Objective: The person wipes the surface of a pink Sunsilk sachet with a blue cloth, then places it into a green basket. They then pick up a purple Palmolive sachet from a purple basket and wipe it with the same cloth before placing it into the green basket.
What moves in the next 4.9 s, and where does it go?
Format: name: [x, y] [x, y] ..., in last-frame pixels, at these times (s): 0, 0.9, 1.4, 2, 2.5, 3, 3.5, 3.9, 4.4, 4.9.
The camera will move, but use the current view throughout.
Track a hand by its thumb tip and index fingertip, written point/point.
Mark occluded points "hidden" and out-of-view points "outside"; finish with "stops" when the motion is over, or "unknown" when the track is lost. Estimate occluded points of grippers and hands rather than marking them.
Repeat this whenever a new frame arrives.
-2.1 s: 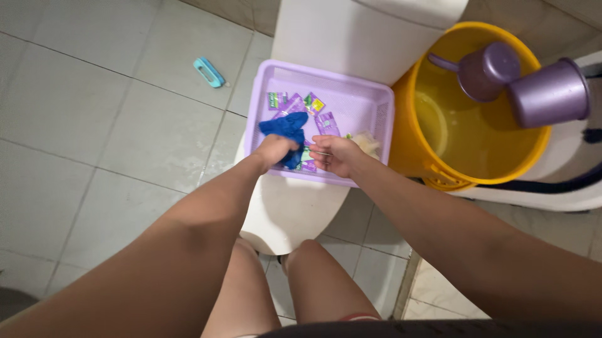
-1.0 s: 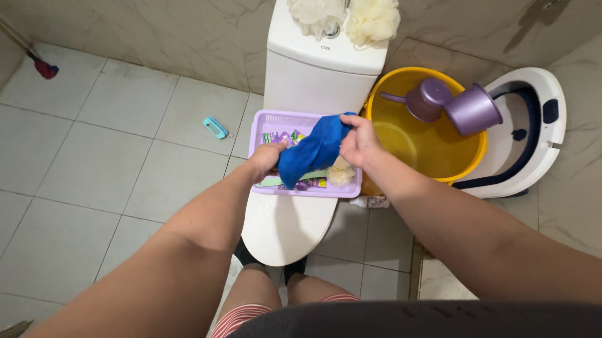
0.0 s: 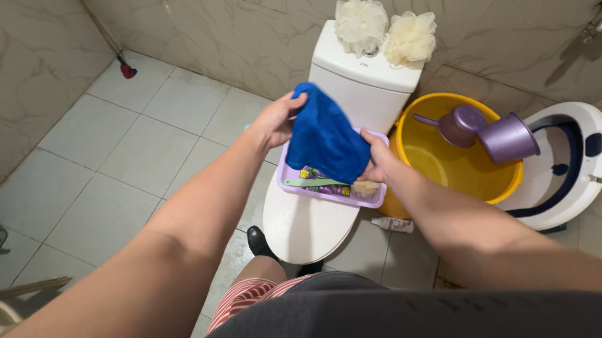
blue cloth: [325, 139] [311, 145] [297, 143] [298, 153] [310, 143] [327, 137] [328, 156] [328, 141] [315, 149] [321, 155]
left hand: [306, 95]/[312, 88] [261, 128]/[258, 117] [224, 128]/[229, 122] [272, 111]/[287, 91] [310, 124]/[306, 111] [292, 146]/[286, 142] [329, 148]/[330, 146] [321, 151]/[321, 119] [308, 148]/[326, 137] [347, 139]/[349, 103]
right hand: [362, 131]/[347, 142] [368, 140]/[362, 122] [358, 138]/[359, 126] [311, 128]/[301, 122] [322, 125]/[315, 119] [350, 124]/[344, 110] [345, 128]/[342, 123] [333, 119]/[330, 115] [328, 114]/[325, 112] [367, 115]/[340, 137]

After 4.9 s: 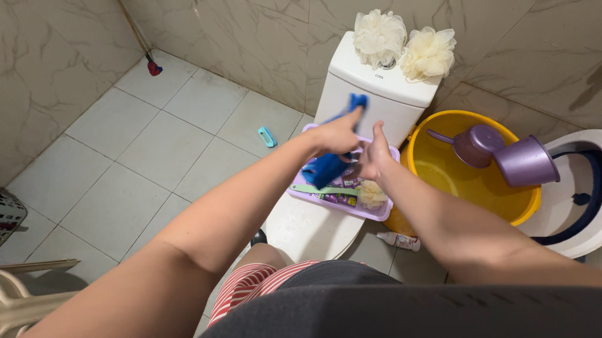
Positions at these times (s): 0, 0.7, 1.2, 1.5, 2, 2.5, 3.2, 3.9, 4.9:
blue cloth: [331, 160] [365, 132] [371, 167] [388, 182] [378, 198] [377, 200] [381, 203] [382, 202] [334, 128]
purple Palmolive sachet: [330, 197] [330, 197] [330, 197] [330, 197] [330, 197] [330, 197] [329, 193] [343, 179] [320, 146]
green-handled bath brush with cream puff: [340, 191] [340, 191] [340, 191] [340, 191] [352, 180] [352, 156] [359, 158] stops
left hand: [357, 145]/[361, 109] [357, 125]/[350, 127] [350, 160]/[348, 162] [320, 189]/[311, 189] [324, 198]/[310, 199] [319, 172]/[320, 160] [327, 194]/[325, 192] [343, 174]/[346, 177] [314, 132]/[329, 133]
right hand: [380, 121]/[352, 143] [387, 116]/[369, 114] [376, 165]/[367, 165] [391, 184]/[387, 184] [382, 198]/[378, 198] [381, 200]/[377, 199] [384, 203]/[380, 202] [390, 198]/[384, 198] [336, 133]/[341, 125]

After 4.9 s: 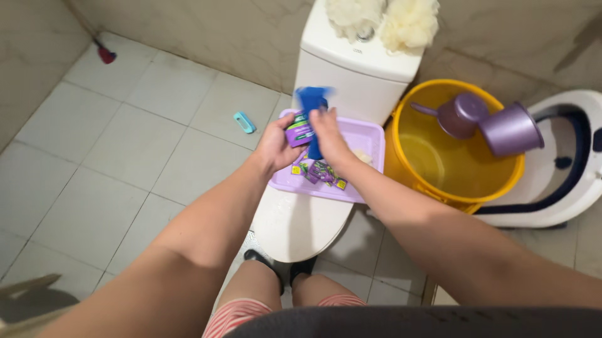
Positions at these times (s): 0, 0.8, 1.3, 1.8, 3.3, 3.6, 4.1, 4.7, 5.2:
blue cloth: [313, 108] [190, 120] [210, 136] [148, 138] [164, 114] [137, 111] [198, 139] [162, 139] [133, 147]
purple Palmolive sachet: [299, 131] [193, 160] [124, 169] [108, 153] [135, 150] [140, 161] [109, 165] [122, 151] [115, 151]
left hand: [292, 114]/[308, 113] [177, 132]/[209, 128] [103, 147]/[140, 133] [119, 150]/[103, 142] [119, 129]/[144, 122] [114, 129]/[155, 124] [73, 143]/[121, 140] [127, 147]/[90, 137] [73, 106]/[148, 101]
right hand: [315, 114]/[320, 104] [197, 130]/[207, 112] [215, 109]/[185, 116] [132, 145]/[134, 139] [152, 107]/[163, 109] [131, 112]/[152, 108] [187, 108]/[176, 120] [142, 145]/[152, 143] [110, 146]/[126, 151]

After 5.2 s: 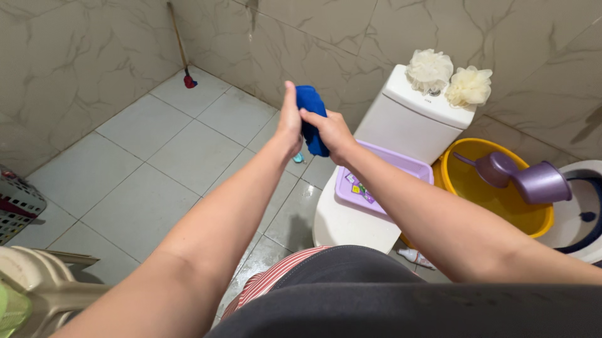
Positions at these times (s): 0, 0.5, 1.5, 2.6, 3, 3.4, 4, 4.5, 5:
blue cloth: [312, 117] [317, 101] [313, 111] [347, 135] [351, 129] [351, 141] [346, 161] stops
purple Palmolive sachet: [295, 119] [290, 117] [315, 134] [318, 134] [317, 130] [313, 135] [309, 138] stops
left hand: [284, 84]/[310, 96] [253, 97]/[297, 98] [319, 110]/[328, 116] [315, 117]/[327, 125] [304, 114]/[320, 116] [302, 119]/[311, 124] [308, 120]/[309, 126] [307, 131]/[308, 129] [306, 127]/[307, 130]
right hand: [304, 112]/[301, 121] [327, 84]/[318, 95] [323, 102]/[325, 107] [350, 113]/[354, 121] [362, 118]/[353, 103] [349, 119]/[340, 119] [322, 140]/[320, 140] stops

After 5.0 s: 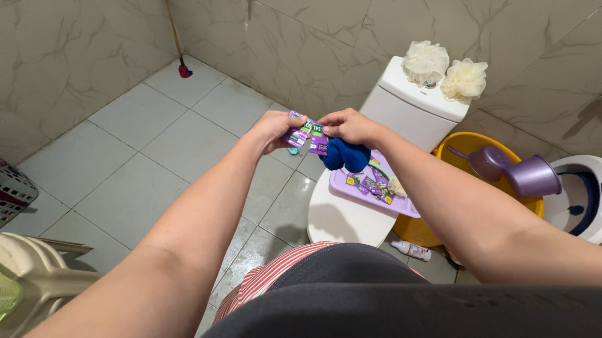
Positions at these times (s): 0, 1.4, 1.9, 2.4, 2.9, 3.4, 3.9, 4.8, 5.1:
blue cloth: [344, 155] [334, 158] [340, 152] [353, 150] [367, 151] [373, 147] [373, 144] [346, 107] [333, 114]
purple Palmolive sachet: [307, 134] [297, 141] [302, 142] [312, 141] [324, 140] [326, 137] [313, 132] [321, 123] [329, 136]
left hand: [305, 119]/[305, 123] [295, 130]/[301, 126] [305, 124]/[306, 125] [316, 125]/[314, 128] [331, 122]/[330, 126] [334, 125]/[335, 127] [315, 119]/[321, 114] [323, 119]/[318, 121] [333, 124]/[334, 122]
right hand: [324, 131]/[317, 129] [312, 134]/[309, 135] [314, 127]/[312, 131] [325, 131]/[320, 128] [337, 130]/[334, 130] [345, 132]/[341, 134] [348, 123]/[341, 126] [362, 83]/[355, 81] [332, 101]/[333, 101]

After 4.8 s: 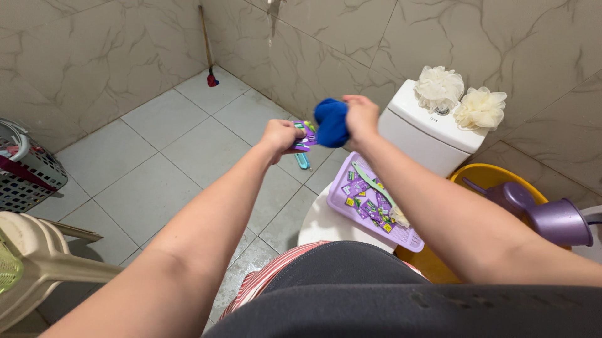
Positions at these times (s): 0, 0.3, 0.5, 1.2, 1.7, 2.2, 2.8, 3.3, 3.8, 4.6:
blue cloth: [331, 123] [314, 129] [327, 126] [323, 131] [318, 128] [313, 114] [325, 131] [307, 133] [311, 141] [301, 138]
purple Palmolive sachet: [303, 137] [310, 151] [315, 143] [313, 134] [285, 133] [284, 134] [298, 129] [299, 125] [297, 121] [266, 114]
left hand: [304, 133]/[300, 135] [314, 139]/[315, 137] [320, 137]/[319, 135] [311, 127]/[295, 116] [284, 132]/[273, 121] [272, 122]/[280, 121] [285, 110]/[298, 115] [283, 100]/[293, 103] [294, 112]/[296, 107] [264, 111]/[268, 114]
right hand: [346, 100]/[341, 98] [312, 117]/[316, 117] [329, 108]/[333, 113] [317, 120]/[312, 126] [319, 121]/[317, 124] [317, 112]/[317, 108] [322, 127]/[322, 119] [295, 117]/[290, 120] [308, 103]/[295, 121] [300, 120]/[295, 130]

